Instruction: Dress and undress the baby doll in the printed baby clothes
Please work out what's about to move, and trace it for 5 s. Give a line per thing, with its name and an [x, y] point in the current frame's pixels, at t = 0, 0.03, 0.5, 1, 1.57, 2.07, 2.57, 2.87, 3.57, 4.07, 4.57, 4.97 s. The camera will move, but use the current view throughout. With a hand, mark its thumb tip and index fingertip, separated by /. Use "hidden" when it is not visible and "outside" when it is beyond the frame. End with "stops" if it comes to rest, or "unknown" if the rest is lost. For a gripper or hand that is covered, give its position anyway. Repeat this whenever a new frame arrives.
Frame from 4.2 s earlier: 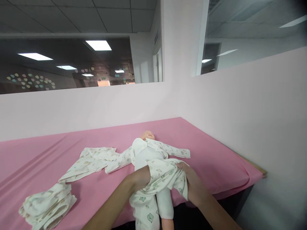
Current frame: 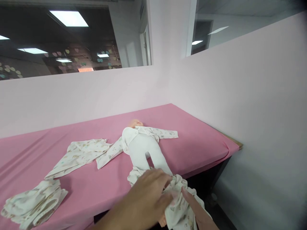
printed baby pants: [178, 201] [179, 202] [163, 192] [155, 183] [153, 184] [156, 188] [163, 183] [164, 184] [165, 182] [157, 188] [155, 183] [156, 182]
left hand: [175, 196]/[173, 187] [180, 204]/[176, 187] [179, 213]/[181, 196] [169, 191]/[177, 197] [179, 209]/[181, 194] [169, 204]/[175, 189] [159, 185]/[170, 186] [156, 188]/[169, 177] [167, 193]/[170, 179] [133, 182]/[140, 179] [133, 184]/[133, 177] [134, 173]/[134, 175]

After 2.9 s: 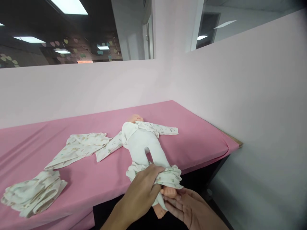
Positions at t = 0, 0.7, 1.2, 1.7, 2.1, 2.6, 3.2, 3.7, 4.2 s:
printed baby pants: [162, 179] [163, 177] [155, 182] [153, 178] [154, 176] [152, 178] [150, 165] stops
left hand: [155, 182]/[167, 172] [165, 188]/[168, 174] [132, 176]/[138, 173] [131, 177]/[132, 171] [133, 167]/[132, 169] [132, 160]/[126, 169] [128, 142]/[124, 151] [126, 154]/[127, 155] [124, 152]/[121, 156]
right hand: [176, 191]/[167, 190] [173, 179]/[174, 185] [172, 173]/[169, 167] [176, 162]/[170, 158] [166, 153]/[164, 156] [164, 165]/[161, 162] [156, 134]/[158, 136] [160, 144]/[156, 142] [159, 141]/[158, 143]

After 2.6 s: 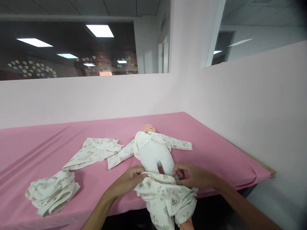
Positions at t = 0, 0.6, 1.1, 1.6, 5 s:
printed baby pants: [167, 197] [163, 180] [163, 183] [164, 182] [161, 177]
left hand: [147, 172]/[140, 180] [142, 152]/[138, 160] [140, 164]/[140, 165] [137, 161]/[134, 165] [141, 137]/[142, 137]
right hand: [180, 184]/[176, 180] [171, 147]/[173, 149] [174, 158]/[170, 156] [173, 154]/[172, 156] [137, 137]/[145, 137]

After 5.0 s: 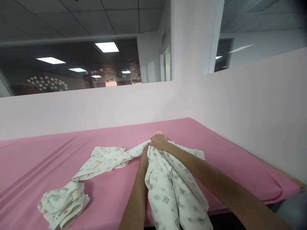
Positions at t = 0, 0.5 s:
right hand: [146, 144]/[154, 144] [167, 147]/[172, 152]

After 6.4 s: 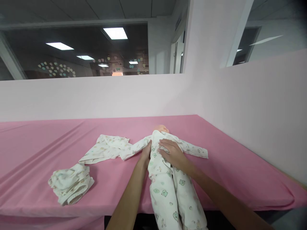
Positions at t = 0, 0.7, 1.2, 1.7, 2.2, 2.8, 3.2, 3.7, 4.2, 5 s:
printed baby shirt with ties: [164, 137] [165, 136] [164, 139] [166, 138] [165, 143] [166, 146] [166, 144] [166, 145] [166, 144] [163, 148]
left hand: [153, 139]/[158, 142] [151, 144]/[150, 150] [148, 154]/[147, 152] [147, 146]/[149, 147] [148, 157]/[152, 153] [146, 155]/[148, 155] [152, 151]/[157, 148] [166, 160]/[170, 163] [166, 165]/[168, 173] [160, 136]/[163, 137]
right hand: [160, 149]/[157, 144] [164, 147]/[161, 143] [155, 150]/[153, 148] [160, 148]/[156, 149] [177, 141]/[175, 136] [186, 157]/[183, 154] [188, 168]/[187, 171] [178, 159]/[176, 165] [173, 153]/[177, 160] [165, 133]/[162, 133]

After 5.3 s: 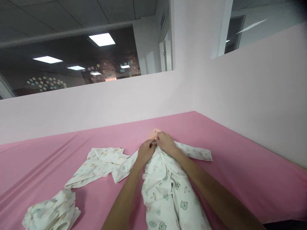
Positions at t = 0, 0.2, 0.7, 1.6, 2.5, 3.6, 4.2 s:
left hand: [155, 144]/[157, 142] [155, 142]/[157, 138] [152, 142]/[156, 140] [152, 144]/[150, 137] [158, 147]/[161, 145] [152, 146]/[152, 151] [158, 155]/[157, 160]
right hand: [160, 138]/[158, 141] [159, 137]/[158, 140] [157, 139]/[158, 142] [157, 143]/[162, 140] [165, 145]/[166, 149] [165, 155]/[167, 158] [167, 152]/[169, 154]

